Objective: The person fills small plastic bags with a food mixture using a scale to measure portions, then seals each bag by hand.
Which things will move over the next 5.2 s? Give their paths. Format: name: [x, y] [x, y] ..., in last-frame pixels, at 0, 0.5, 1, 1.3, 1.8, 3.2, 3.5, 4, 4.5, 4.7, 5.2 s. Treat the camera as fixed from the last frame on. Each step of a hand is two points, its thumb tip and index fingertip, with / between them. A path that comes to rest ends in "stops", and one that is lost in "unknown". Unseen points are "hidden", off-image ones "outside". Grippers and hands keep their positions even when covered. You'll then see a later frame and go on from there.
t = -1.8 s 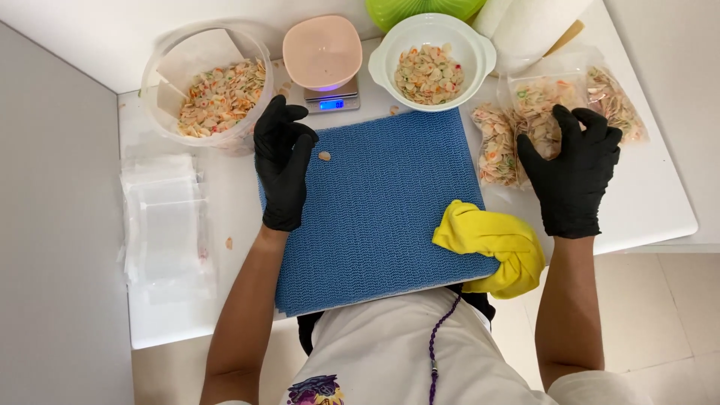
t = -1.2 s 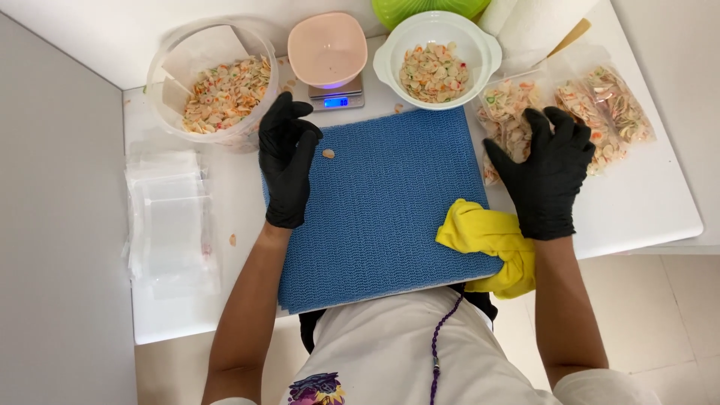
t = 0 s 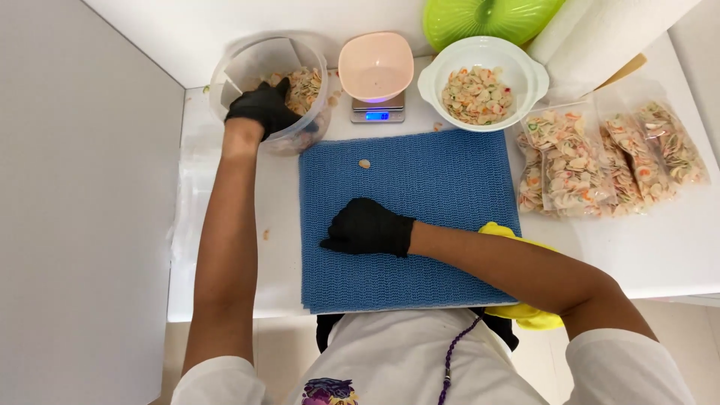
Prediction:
handful of food mix: hidden [293, 92] [282, 79] [284, 84] [293, 31] [374, 73] [374, 73] [374, 73] [374, 73] [374, 73] hidden
handful of food mix: hidden hidden hidden hidden hidden hidden hidden [292, 102] [273, 72] [289, 38] [384, 56]
left hand: [317, 114]/[292, 74] [294, 111]/[295, 87] [285, 101]/[283, 65] [287, 103]/[288, 75] [299, 56]/[301, 32] [346, 21]/[354, 9] [301, 87]/[287, 64] [293, 119]/[294, 91] [274, 94]/[274, 68] [294, 62]/[296, 34] [377, 65]/[388, 36]

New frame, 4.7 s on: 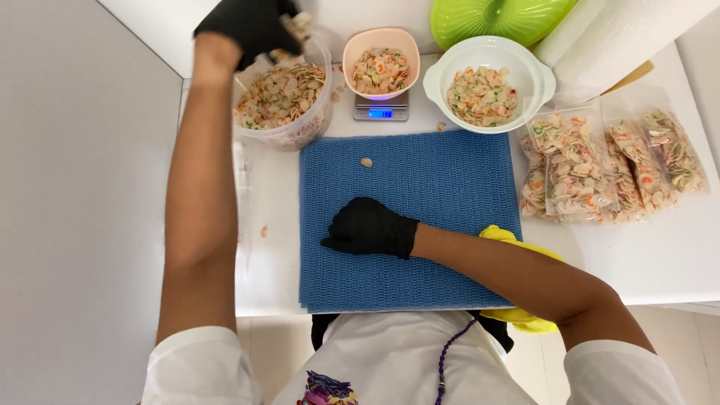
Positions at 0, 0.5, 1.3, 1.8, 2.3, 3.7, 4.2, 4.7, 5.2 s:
handful of food mix: [295, 29] [390, 52] hidden hidden hidden hidden hidden hidden hidden
left hand: [299, 54]/[301, 25] [383, 60]/[395, 32] [373, 31]/[380, 17] [391, 73]/[392, 48] [386, 45]/[385, 43] [403, 58]/[403, 38] [387, 42]/[389, 45] [411, 40]/[421, 28] [393, 45]/[399, 47]

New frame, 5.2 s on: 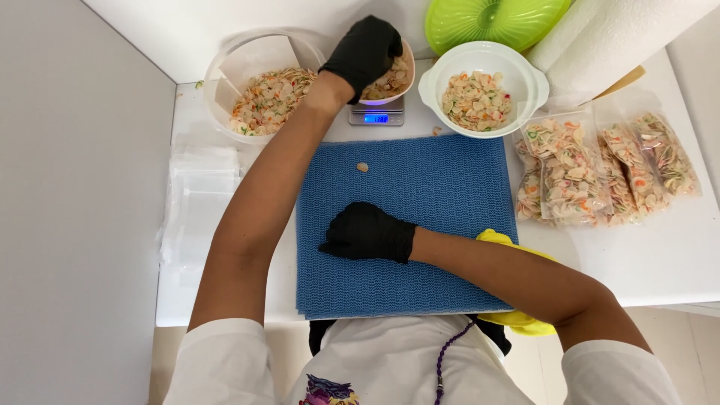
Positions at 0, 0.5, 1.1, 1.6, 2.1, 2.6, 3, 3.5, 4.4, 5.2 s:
left hand: [388, 48]/[394, 50] [436, 24]/[434, 30] [380, 34]/[387, 31] [374, 61]/[381, 63] [366, 38]/[377, 39] [386, 85]/[383, 58] [372, 68]/[381, 60] [376, 37]/[378, 31] [441, 40]/[453, 20] [365, 70]/[379, 63]

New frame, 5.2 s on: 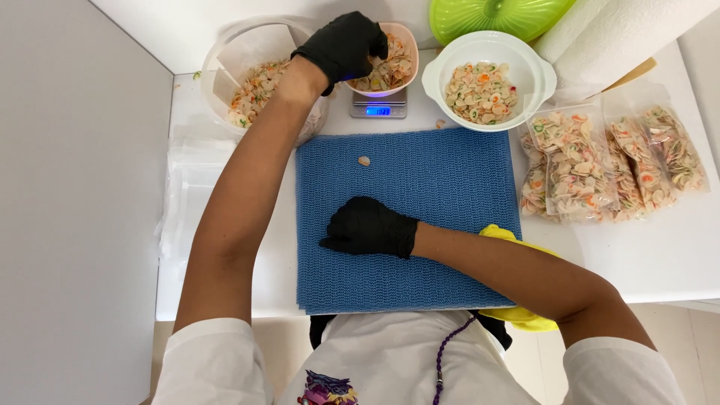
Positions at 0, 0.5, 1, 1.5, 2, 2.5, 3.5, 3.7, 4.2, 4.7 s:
clear zip bag: hidden hidden hidden hidden hidden [211, 190] [387, 146] [390, 161] [399, 154] [377, 148]
right hand: [323, 247]/[342, 244] [323, 248]/[342, 245] [323, 246]/[342, 244] [326, 215]/[352, 215] [390, 175]/[410, 183] [384, 179]/[407, 187] [428, 154]/[426, 139] [442, 154]/[435, 126] [425, 155]/[419, 135] [409, 149]/[399, 123]

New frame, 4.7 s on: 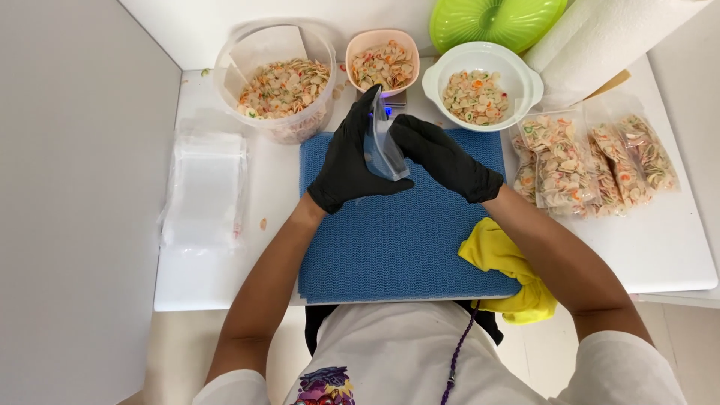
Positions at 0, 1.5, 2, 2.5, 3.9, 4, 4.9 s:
clear zip bag: [382, 144] [374, 167] [370, 176] [370, 184] [324, 142] [322, 142] [330, 139]
left hand: [412, 171]/[383, 86] [365, 192]/[408, 122] [380, 182]/[405, 129] [380, 198]/[409, 157] [300, 111]/[316, 87] [296, 113]/[311, 92] [321, 126]/[321, 77]
right hand: [410, 149]/[400, 125] [406, 139]/[410, 133] [393, 156]/[414, 157] [401, 175]/[411, 165] [365, 124]/[357, 108] [363, 119]/[357, 108] [395, 92]/[390, 75]

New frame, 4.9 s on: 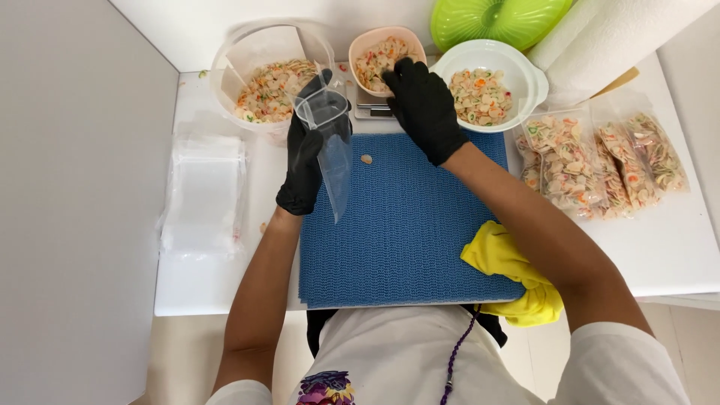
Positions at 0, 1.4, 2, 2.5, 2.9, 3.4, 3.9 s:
small pink bowl: [386, 62] [406, 147] stops
clear zip bag: [330, 144] [360, 126] [362, 131] [362, 135] stops
left hand: [319, 131]/[319, 80] [383, 147]/[357, 72] [382, 148]/[362, 80] [379, 154]/[357, 91] [383, 150]/[366, 90] [383, 150]/[361, 86] [392, 153]/[369, 85]
right hand: [396, 92]/[391, 75] [399, 149]/[399, 135] [397, 135]/[407, 133] [402, 129]/[409, 125] [403, 94]/[403, 85] [399, 149]/[393, 137] [417, 124]/[418, 105]

